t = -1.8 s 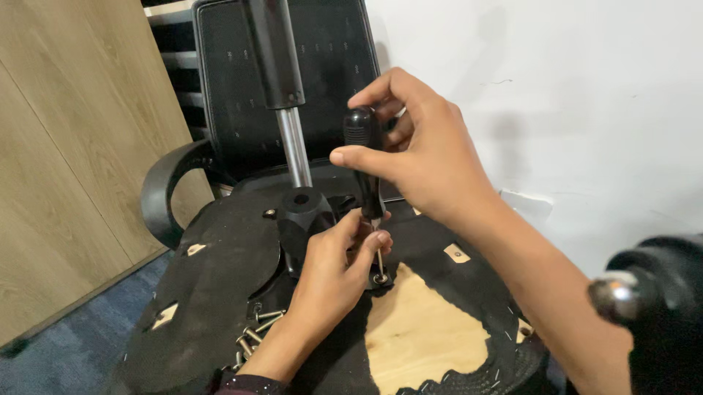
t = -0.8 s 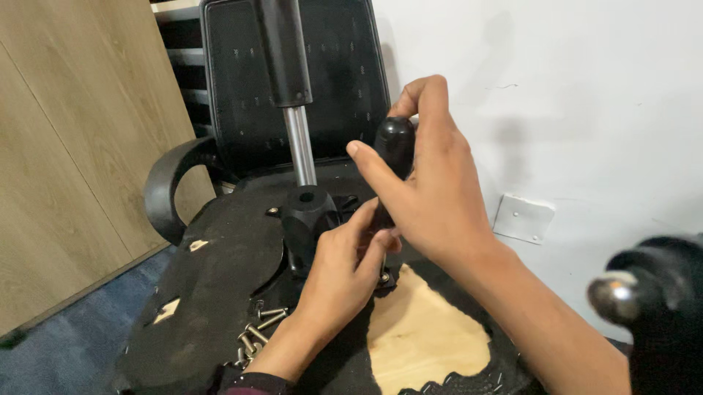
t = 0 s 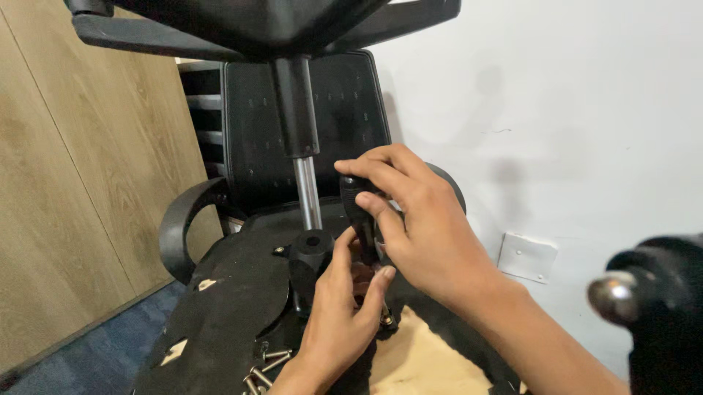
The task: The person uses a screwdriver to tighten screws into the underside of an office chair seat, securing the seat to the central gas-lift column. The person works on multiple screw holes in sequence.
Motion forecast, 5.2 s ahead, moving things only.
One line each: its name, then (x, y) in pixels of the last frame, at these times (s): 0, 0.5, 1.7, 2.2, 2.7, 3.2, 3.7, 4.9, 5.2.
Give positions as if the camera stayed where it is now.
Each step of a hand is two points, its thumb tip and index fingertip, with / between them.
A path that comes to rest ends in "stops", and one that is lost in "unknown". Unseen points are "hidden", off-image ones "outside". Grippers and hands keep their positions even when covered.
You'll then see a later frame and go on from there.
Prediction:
black-handled screwdriver: (367, 241) (395, 234) (389, 236) (388, 233) (392, 231) (391, 234) (388, 235) (398, 234) (391, 230)
left hand: (385, 275)/(358, 227) (398, 251)/(397, 228) (408, 221)/(378, 187) (399, 229)/(374, 161) (392, 211)/(375, 159) (405, 222)/(380, 162) (405, 226)/(369, 162) (407, 242)/(379, 229) (403, 233)/(398, 224)
right hand: (362, 198)/(343, 166) (378, 178)/(388, 157) (355, 196)/(388, 171) (384, 193)/(382, 171) (382, 190)/(375, 160) (369, 186)/(398, 166) (372, 189)/(389, 163) (373, 192)/(389, 152) (392, 181)/(380, 161)

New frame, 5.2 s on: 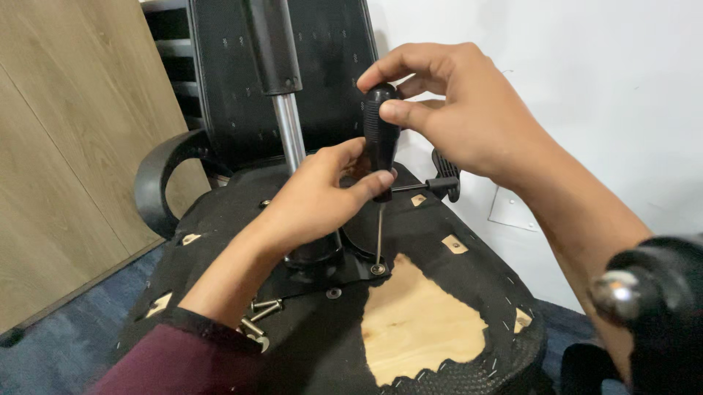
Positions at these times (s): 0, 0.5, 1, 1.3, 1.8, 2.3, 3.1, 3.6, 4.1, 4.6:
left hand: (395, 176)/(390, 169) (400, 184)/(394, 157) (392, 190)/(369, 157) (370, 170)/(369, 126) (385, 173)/(379, 134) (384, 182)/(380, 151) (384, 185)/(375, 152) (384, 189)/(372, 165) (408, 205)/(387, 165) (375, 215)/(396, 191)
right hand: (381, 115)/(366, 91) (382, 117)/(350, 95) (351, 122)/(388, 98) (382, 118)/(375, 69) (384, 114)/(381, 66) (375, 118)/(386, 70) (368, 122)/(382, 77) (366, 127)/(374, 79) (373, 122)/(402, 86) (369, 118)/(392, 86)

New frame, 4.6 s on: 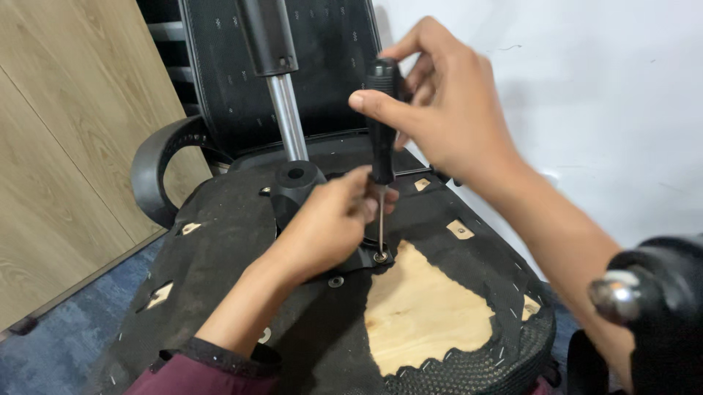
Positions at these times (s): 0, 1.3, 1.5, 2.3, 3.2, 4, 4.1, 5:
black-handled screwdriver: (382, 156) (431, 145) (434, 152) (424, 184) stops
short screw with washer: (380, 257) hidden hidden hidden (371, 226) (299, 305) stops
long metal screw: (268, 292) (268, 292) (268, 292) (268, 292) (268, 292) (268, 292) (268, 292) (294, 272)
left hand: (374, 203)/(394, 178) (385, 253)/(362, 249) (388, 254)/(366, 250) (389, 252)/(366, 258) (364, 210)/(385, 229) (289, 270)/(302, 252) (257, 264)/(263, 258) (294, 257)/(317, 260)
right hand: (363, 102)/(386, 67) (446, 64)/(482, 53) (472, 86)/(505, 85) (483, 150)/(493, 164) stops

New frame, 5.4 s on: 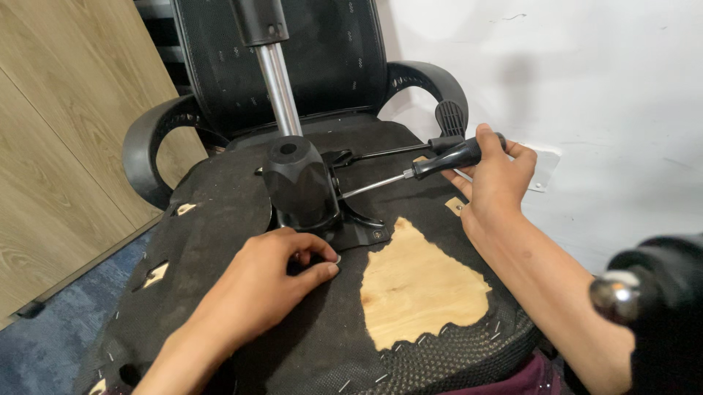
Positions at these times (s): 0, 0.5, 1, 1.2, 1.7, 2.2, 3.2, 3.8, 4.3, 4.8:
black-handled screwdriver: (425, 168) (426, 170) (426, 170) (425, 170) (426, 170) (425, 170) (425, 171) (425, 170) (449, 115) (395, 112)
long metal screw: hidden hidden hidden (338, 228) hidden hidden (379, 221) (378, 222) stops
flat metal washer: (335, 260) (339, 271) (349, 270) (370, 233) (374, 234) stops
left hand: (336, 267)/(333, 258) (337, 277)/(329, 269) (352, 275)/(334, 267) (369, 238)/(363, 238) (380, 229)/(374, 228) (375, 211)/(370, 215) (377, 214)/(375, 209) (384, 227)/(386, 219) (382, 229)/(368, 204) (382, 231)/(361, 212)
right hand: (484, 128)/(495, 143) (484, 128)/(498, 143) (485, 128)/(499, 144) (485, 128)/(499, 143) (485, 128)/(497, 142) (484, 128)/(498, 143) (486, 129)/(498, 144) (484, 129)/(498, 144) (503, 37)/(515, 28) (396, 26)/outside

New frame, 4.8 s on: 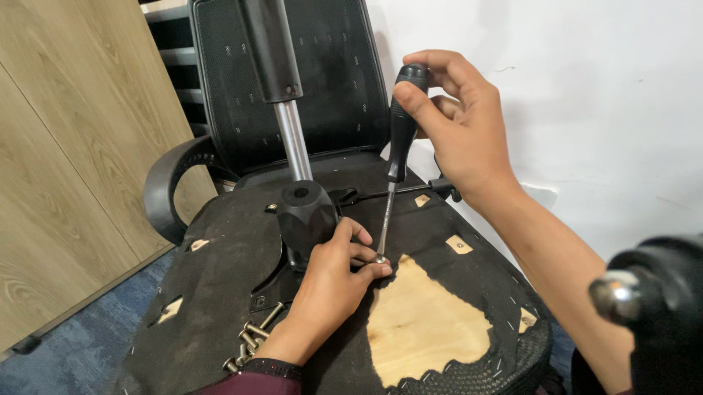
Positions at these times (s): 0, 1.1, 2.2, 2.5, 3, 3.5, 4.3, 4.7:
black-handled screwdriver: (399, 159) (374, 162) (389, 168) (389, 170) (381, 177) (374, 174) (375, 177) (364, 177)
left hand: (386, 265)/(366, 246) (387, 258)/(381, 261) (386, 269)/(387, 253) stops
right hand: (400, 90)/(405, 65) (336, 119)/(349, 64) (374, 105)/(369, 82) (371, 92)/(376, 74) (340, 111)/(368, 91) (342, 113)/(360, 86) (335, 135)/(360, 109) (360, 96)/(336, 102)

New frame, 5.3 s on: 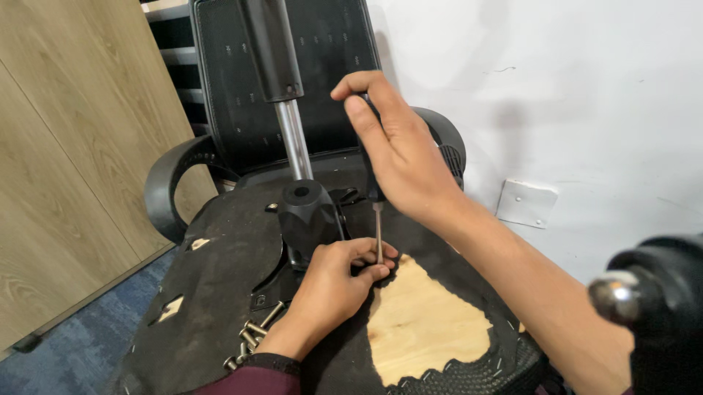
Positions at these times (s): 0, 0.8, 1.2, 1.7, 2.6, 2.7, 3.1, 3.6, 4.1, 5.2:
black-handled screwdriver: (373, 181) (369, 182) (380, 193) (372, 181) (376, 220) (373, 213) (373, 192) (358, 188) (367, 193) (367, 188)
right hand: (354, 106)/(346, 96) (345, 102)/(335, 88) (342, 94)/(347, 96) (335, 129)/(338, 101) (343, 102)/(347, 96) (347, 107)/(335, 98) (326, 116)/(376, 100) (336, 121)/(308, 105) (328, 114)/(324, 92) (341, 114)/(333, 103)

